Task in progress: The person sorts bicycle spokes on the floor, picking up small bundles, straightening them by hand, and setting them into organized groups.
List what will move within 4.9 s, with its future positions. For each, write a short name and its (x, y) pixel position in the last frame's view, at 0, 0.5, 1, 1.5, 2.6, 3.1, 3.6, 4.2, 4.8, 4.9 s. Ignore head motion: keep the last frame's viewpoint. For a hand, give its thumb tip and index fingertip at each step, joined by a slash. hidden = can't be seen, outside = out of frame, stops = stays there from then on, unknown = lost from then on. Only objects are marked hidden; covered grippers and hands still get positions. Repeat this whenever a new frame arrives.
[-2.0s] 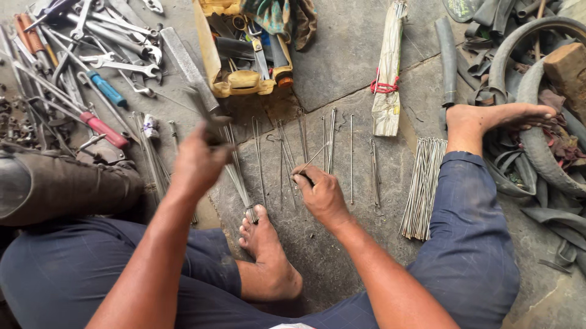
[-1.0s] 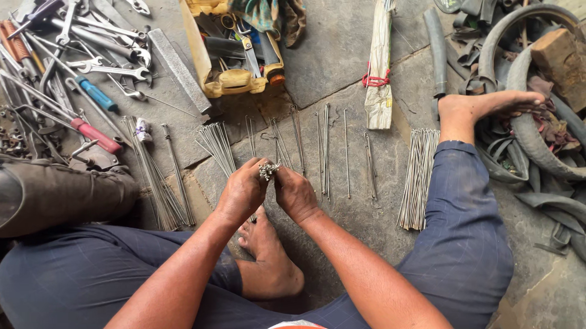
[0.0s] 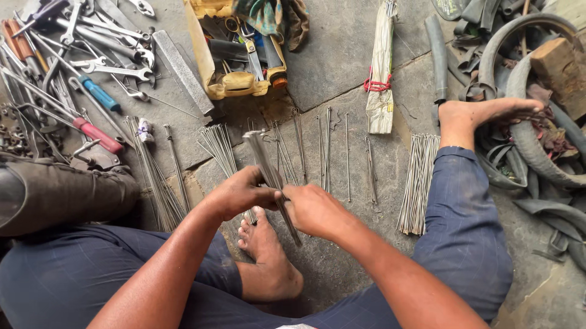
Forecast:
thick bundle of steel spokes: (273, 186) (255, 150) (260, 164) (260, 160) (287, 208) (282, 210) (280, 211) (274, 208) stops
left hand: (279, 193)/(280, 186) (266, 159)/(266, 154) (269, 171)/(273, 153) (269, 165)/(264, 163) (285, 182)/(288, 188) (290, 193)/(286, 193) (286, 188)/(284, 187) (274, 175)/(277, 179) (273, 172)/(274, 175) (274, 173)/(276, 175)
right hand: (287, 203)/(289, 199) (276, 160)/(275, 153) (272, 171)/(274, 166) (270, 171)/(271, 162) (306, 223)/(310, 224) (300, 229)/(300, 229) (299, 227)/(301, 226) (293, 221)/(294, 221) (292, 223)/(292, 219) (292, 221)/(292, 216)

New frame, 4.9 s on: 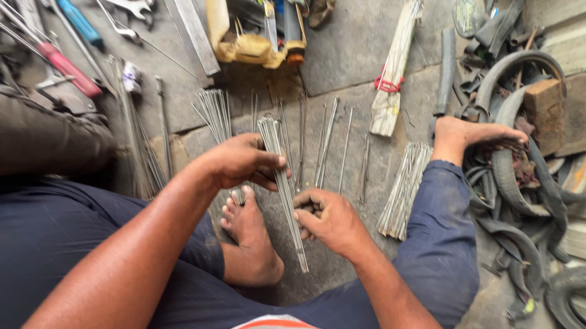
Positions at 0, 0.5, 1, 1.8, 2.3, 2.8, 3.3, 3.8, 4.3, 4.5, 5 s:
thick bundle of steel spokes: (286, 194) (285, 188) (186, 125) (200, 120) stops
single steel spoke: hidden hidden (303, 207) (303, 179) (303, 162) (298, 176) (283, 145) (278, 145) (258, 144) (262, 177) (263, 173)
pair of steel spokes: (255, 111) (255, 111) (255, 111) (259, 133) (284, 133) (311, 176) (296, 150) (290, 148) (271, 149) (272, 182) (269, 172)
left hand: (284, 158)/(284, 160) (286, 164)/(286, 163) (188, 104)/(171, 102) (258, 137)/(247, 135) (274, 141)/(273, 142) (297, 165)/(302, 158) (287, 152)/(294, 139) (283, 151)/(291, 143) (259, 123)/(269, 116) (256, 128)/(261, 124) (257, 146)/(266, 144)
right hand: (295, 213)/(293, 207) (297, 212)/(299, 209) (304, 202)/(303, 200) (304, 195)/(302, 192) (303, 186)/(302, 184) (297, 186)/(295, 184) (275, 156)/(274, 156) (270, 156)/(272, 161) (262, 177)/(267, 177) (268, 207)/(268, 206) (266, 196)/(262, 196)

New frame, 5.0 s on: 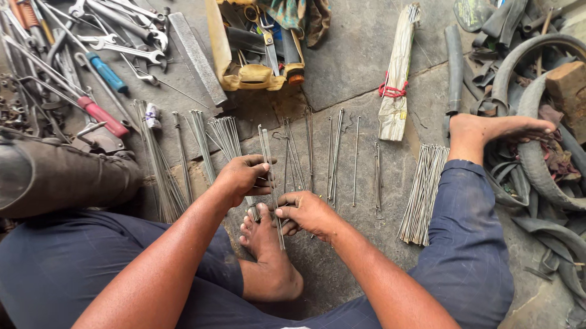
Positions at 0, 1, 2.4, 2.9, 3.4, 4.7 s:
thick bundle of steel spokes: (204, 148) (204, 148) (197, 163) (201, 152) stops
single steel spoke: (274, 189) (315, 166) (312, 166) (326, 162) (325, 157) (311, 151)
thin bunch of steel spokes: (293, 158) (293, 158) (293, 158) (293, 158) (307, 138) (295, 140)
left hand: (267, 164)/(275, 161) (257, 132)/(246, 131) (193, 151)/(179, 148) (269, 161)/(270, 158) (288, 153)/(270, 146) (278, 143)/(275, 138)
right hand: (278, 211)/(275, 211) (313, 188)/(313, 188) (312, 189)/(312, 187) (324, 179)/(323, 180) (322, 178)/(322, 178) (313, 181)/(315, 181)

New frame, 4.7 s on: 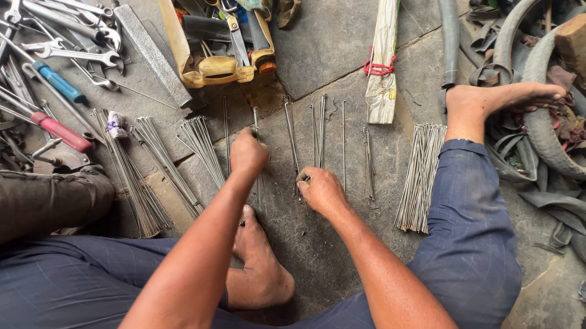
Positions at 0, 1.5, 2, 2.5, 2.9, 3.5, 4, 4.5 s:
thin bunch of steel spokes: (257, 155) (279, 168) (286, 174) (280, 170) (261, 161) (291, 223) (297, 240) (299, 242)
left hand: (259, 143)/(256, 138) (273, 178)/(280, 166) (278, 182)/(281, 174) (270, 177)/(273, 172) (261, 165)/(264, 162) (297, 204)/(298, 210) (310, 224)/(314, 228) (313, 221)/(314, 226)
right hand: (300, 183)/(302, 182) (279, 175)/(281, 175) (281, 177)/(281, 180) (281, 176)/(278, 174) (266, 203)/(271, 202) (308, 213)/(308, 220) (321, 179)/(317, 170) (328, 174)/(322, 171)

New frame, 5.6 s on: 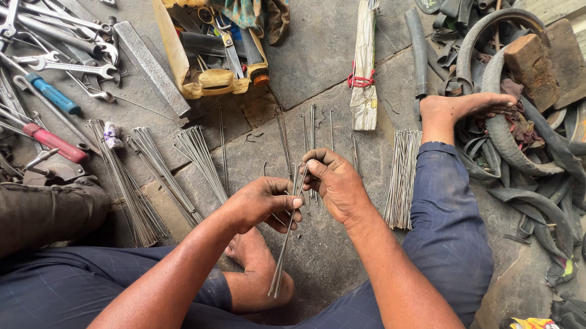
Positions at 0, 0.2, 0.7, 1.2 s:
thin bunch of steel spokes: (288, 228) (277, 224) (252, 191) (253, 193)
left hand: (301, 199)/(299, 205) (288, 187)/(289, 192) (254, 162)/(253, 168) (257, 165)/(258, 171)
right hand: (310, 161)/(306, 158) (327, 157)/(323, 146) (308, 177)/(316, 177) (316, 180)/(319, 180)

